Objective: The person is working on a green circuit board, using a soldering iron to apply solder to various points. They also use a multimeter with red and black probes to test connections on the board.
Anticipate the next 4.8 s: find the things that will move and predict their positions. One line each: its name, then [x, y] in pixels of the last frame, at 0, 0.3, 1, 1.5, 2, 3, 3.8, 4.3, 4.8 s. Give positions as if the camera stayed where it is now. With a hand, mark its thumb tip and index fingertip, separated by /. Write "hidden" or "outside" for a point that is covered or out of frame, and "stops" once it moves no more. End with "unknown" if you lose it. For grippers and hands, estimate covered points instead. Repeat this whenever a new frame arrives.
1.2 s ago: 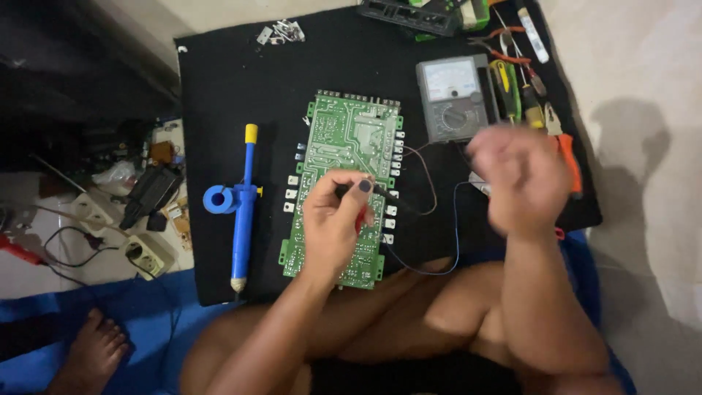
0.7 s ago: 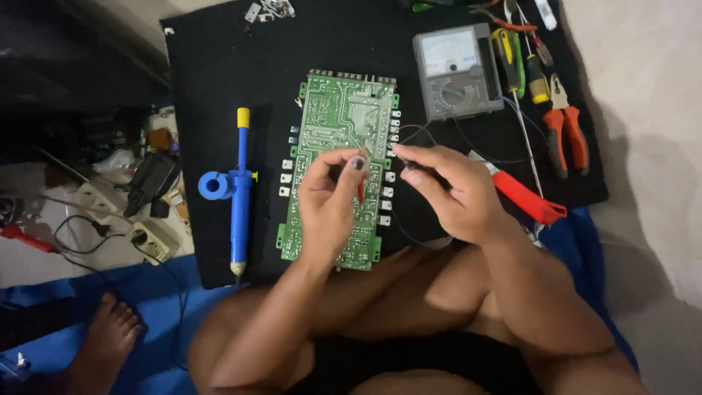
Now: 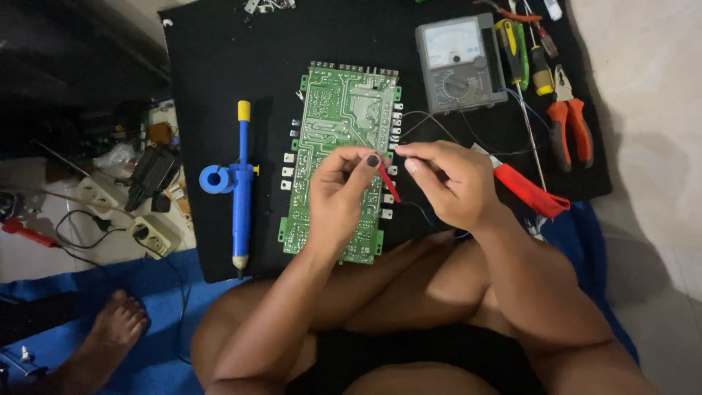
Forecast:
red multimeter probe: [388, 182] [391, 173] [398, 157] [413, 165] [427, 169] [425, 162] [420, 156] [425, 163] [429, 164]
black multimeter probe: [431, 167] [422, 159] [403, 143] [415, 143] [428, 144] hidden hidden hidden hidden
small black transistor: hidden [378, 163] [330, 155] [333, 159] [339, 155] [332, 142] [339, 130] stops
left hand: [379, 160]/[380, 156] [381, 164]/[381, 157] [336, 161]/[327, 124] [338, 169]/[326, 126] [341, 167]/[332, 123] [333, 142]/[331, 121] [332, 138]/[331, 126] stops
right hand: [411, 161]/[399, 150] [374, 184]/[388, 144] [392, 163]/[388, 133] [394, 166]/[393, 149] [404, 162]/[397, 154] [404, 163]/[397, 151] [400, 155]/[402, 142] [398, 161]/[396, 152] [400, 161]/[397, 154]

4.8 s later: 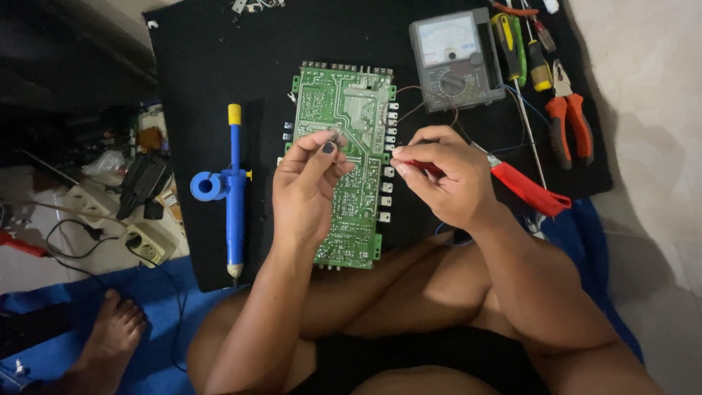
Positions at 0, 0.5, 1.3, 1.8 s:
red multimeter probe: [429, 168] [426, 162] [463, 156] [457, 163]
left hand: [329, 147]/[329, 136] [307, 140]/[315, 144] [379, 29]/outside [380, 25]/outside
right hand: [400, 166]/[396, 158] [400, 162]/[396, 155] [446, 170]/[434, 156] [442, 178]/[432, 163]

